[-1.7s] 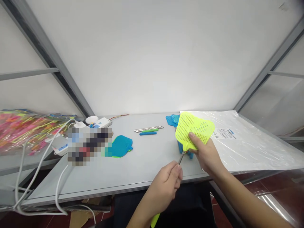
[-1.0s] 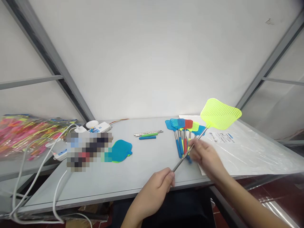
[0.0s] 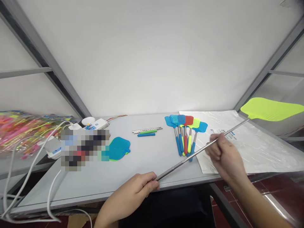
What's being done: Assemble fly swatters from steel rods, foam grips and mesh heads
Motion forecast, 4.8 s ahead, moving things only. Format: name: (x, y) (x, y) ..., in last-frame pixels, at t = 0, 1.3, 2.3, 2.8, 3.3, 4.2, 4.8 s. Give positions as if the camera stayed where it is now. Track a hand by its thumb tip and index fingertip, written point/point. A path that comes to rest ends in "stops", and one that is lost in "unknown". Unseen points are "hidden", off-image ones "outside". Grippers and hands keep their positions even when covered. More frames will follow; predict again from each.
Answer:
yellow telescopic fly swatter: (204, 148) (204, 153) (207, 144) (198, 146) (188, 155) (171, 153) (175, 151)
left hand: (160, 180)/(159, 193) (129, 181)/(134, 182) (113, 171)/(109, 169) (64, 162)/(65, 160) (47, 174)/(58, 172) (111, 166)/(113, 169) (125, 163)/(124, 174)
right hand: (216, 136)/(208, 142) (223, 139)/(217, 145) (237, 131)/(227, 135) (236, 133)/(229, 137) (243, 135)/(241, 137) (203, 135)/(189, 132) (197, 140)/(188, 138)

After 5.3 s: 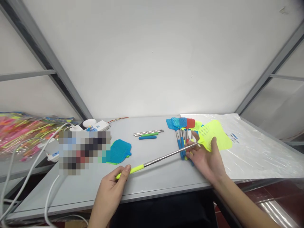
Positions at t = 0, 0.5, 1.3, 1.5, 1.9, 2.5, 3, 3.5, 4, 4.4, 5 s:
yellow telescopic fly swatter: (175, 153) (178, 149) (194, 140) (189, 144) (189, 131) (194, 130) (194, 132) (192, 134) (191, 135) (195, 135) (194, 134)
left hand: (129, 167)/(124, 182) (134, 162)/(129, 176) (155, 160)/(155, 167) (167, 157)/(168, 165) (182, 149)/(182, 150) (192, 137)/(190, 141) (201, 143)/(191, 143) (190, 154)/(188, 146) (193, 158)/(192, 146) (190, 156)/(191, 147) (191, 154)/(191, 144)
right hand: (213, 136)/(194, 134) (214, 135)/(207, 130) (223, 123)/(217, 120) (207, 129)/(200, 127) (196, 133)/(190, 132) (195, 141)/(195, 146) (195, 141)/(194, 143) (195, 141)/(192, 140) (191, 144)/(185, 141) (189, 144)/(188, 145) (190, 145)/(188, 143)

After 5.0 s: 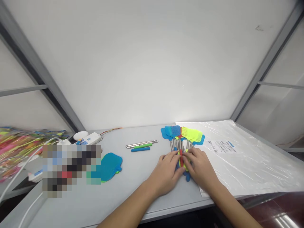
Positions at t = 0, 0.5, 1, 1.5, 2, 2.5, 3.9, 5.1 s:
blue foam grip: (141, 149) (141, 149) (141, 161) (138, 160) (126, 180) (131, 186) (64, 214) (152, 175)
steel telescopic rod: (142, 143) (142, 143) (140, 145) (149, 130) (151, 163) (144, 177) (88, 186) (162, 160)
blue mesh swatter head: (108, 167) (108, 167) (108, 167) (108, 167) (108, 167) (108, 167) (106, 173) (193, 146)
left hand: (185, 168)/(186, 157) (146, 157)/(147, 152) (144, 161)/(143, 161) (141, 164)/(143, 161) (133, 180)/(136, 178) (139, 184)/(139, 187) (82, 195)/(88, 203) (161, 166)/(164, 177)
right hand: (184, 158)/(183, 155) (159, 148)/(159, 151) (149, 142)/(151, 144) (158, 132)/(159, 133) (166, 160)/(164, 157) (149, 177)/(151, 177) (109, 166)/(121, 163) (198, 143)/(200, 154)

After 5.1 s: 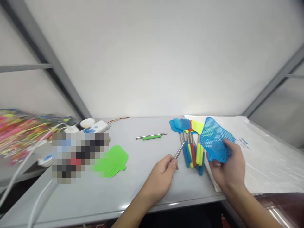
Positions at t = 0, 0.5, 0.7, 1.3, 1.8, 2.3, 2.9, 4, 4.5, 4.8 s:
blue foam grip: (167, 168) hidden hidden hidden hidden hidden hidden hidden hidden (184, 220)
steel telescopic rod: (178, 153) (168, 161) (172, 163) (176, 166) (174, 165) (173, 166) (168, 169) (181, 163) (188, 165) (193, 180)
blue mesh swatter head: (216, 140) (214, 139) (217, 144) (214, 145) (207, 145) (208, 144) (200, 148) (214, 139) (220, 138) (204, 146)
left hand: (176, 159)/(178, 170) (164, 171)/(166, 164) (163, 170)/(168, 162) (167, 174)/(171, 164) (166, 173)/(169, 164) (164, 175)/(166, 166) (157, 176)/(162, 169) (175, 169)/(175, 180) (182, 174)/(184, 181) (195, 180)/(200, 193)
right hand: (220, 137)/(222, 149) (221, 142)/(218, 152) (221, 148)/(217, 160) (219, 150)/(216, 158) (211, 150)/(207, 160) (200, 153)/(202, 167) (194, 153)/(203, 168) (204, 147)/(212, 160) (199, 157)/(209, 172) (188, 164)/(196, 180)

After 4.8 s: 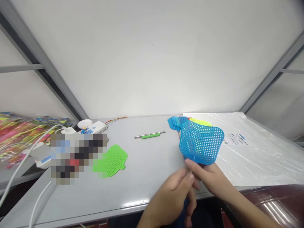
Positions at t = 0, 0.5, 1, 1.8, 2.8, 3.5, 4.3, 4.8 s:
blue foam grip: (182, 214) hidden hidden hidden hidden hidden (164, 205) (109, 191)
steel telescopic rod: (190, 176) (190, 162) (183, 166) (193, 153) (217, 134) (228, 139) (269, 140) (237, 155)
blue mesh swatter head: (201, 142) (217, 107) (205, 118) (222, 99) (286, 56) outside hidden outside
left hand: (192, 176)/(198, 188) (178, 188)/(181, 207) (177, 188)/(176, 206) (180, 187)/(179, 207) (183, 186)/(178, 205) (187, 191)/(181, 209) (173, 201)/(171, 214) (113, 191)/(111, 183)
right hand: (186, 161)/(193, 176) (199, 122)/(205, 135) (181, 156)/(179, 172) (184, 161)/(181, 172) (211, 133)/(205, 144) (242, 112)/(238, 120) (248, 143)/(240, 152) (262, 134)/(267, 139)

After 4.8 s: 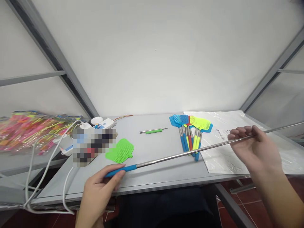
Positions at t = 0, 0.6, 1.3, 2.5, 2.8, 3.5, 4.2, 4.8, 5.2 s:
blue foam grip: (121, 170) (136, 170) (122, 168) (176, 153) (186, 136) (190, 146) stops
steel telescopic rod: (223, 143) (193, 153) (178, 145) (183, 138) (187, 123) (189, 131) stops
blue mesh swatter head: (284, 101) (246, 135) (231, 123) (191, 122) (188, 112) (190, 120) stops
green foam grip: (153, 131) (153, 131) (153, 131) (153, 131) (153, 131) (153, 131) (150, 135) (143, 142) (136, 143)
steel telescopic rod: (153, 130) (153, 130) (153, 130) (153, 130) (153, 130) (153, 130) (149, 133) (145, 139) (162, 135)
left hand: (124, 171)/(122, 167) (136, 164)/(133, 173) (119, 159)/(117, 169) (178, 156)/(180, 148) (191, 138)/(192, 129) (181, 140)/(181, 141) (145, 159)/(144, 153) (142, 141)/(145, 145) (125, 145)/(130, 151)
right hand: (249, 128)/(252, 131) (193, 144)/(182, 147) (230, 122)/(222, 121) (194, 145)/(190, 132) (204, 146)/(202, 137) (205, 147)/(201, 145) (153, 134)/(150, 135) (150, 141)/(146, 142) (159, 140)/(162, 138)

